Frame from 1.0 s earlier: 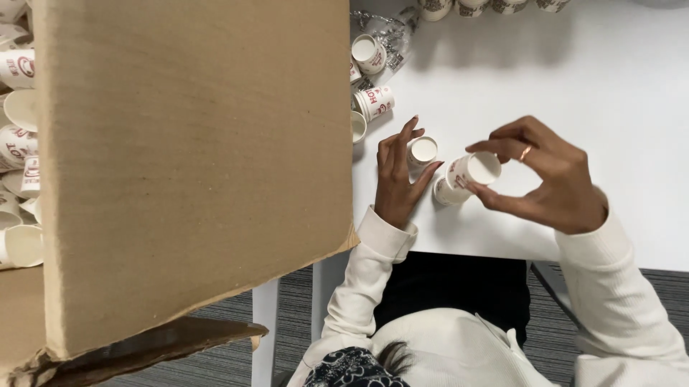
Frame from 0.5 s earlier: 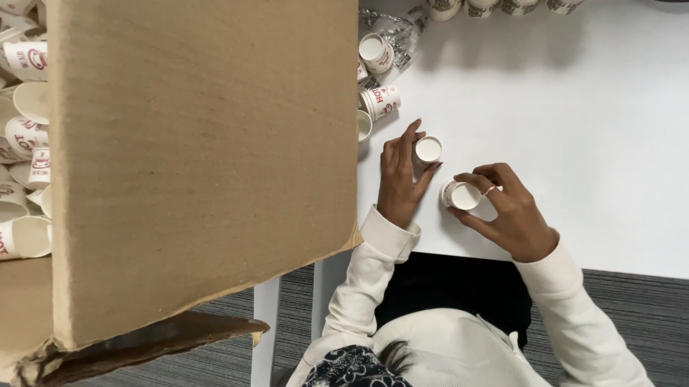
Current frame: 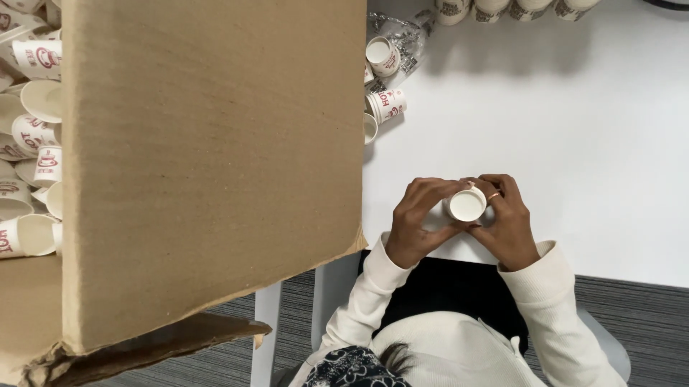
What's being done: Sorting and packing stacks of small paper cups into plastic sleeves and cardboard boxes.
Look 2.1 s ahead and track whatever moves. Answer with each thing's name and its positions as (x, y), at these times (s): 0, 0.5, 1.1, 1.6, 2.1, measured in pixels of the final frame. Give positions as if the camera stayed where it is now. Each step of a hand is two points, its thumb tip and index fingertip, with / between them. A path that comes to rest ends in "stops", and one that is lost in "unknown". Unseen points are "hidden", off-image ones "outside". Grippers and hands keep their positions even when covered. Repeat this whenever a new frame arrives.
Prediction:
white paper cup with red print: (369, 128) (369, 128) (373, 141) (417, 200) (431, 209)
left hand: (473, 225)/(463, 186) (471, 221)/(462, 183) (381, 163)/(366, 152) (437, 210)/(402, 184) (438, 223)/(430, 189)
right hand: (458, 219)/(470, 180) (457, 219)/(469, 182) (451, 216)/(465, 183) (450, 218)/(461, 185) (447, 219)/(451, 184)

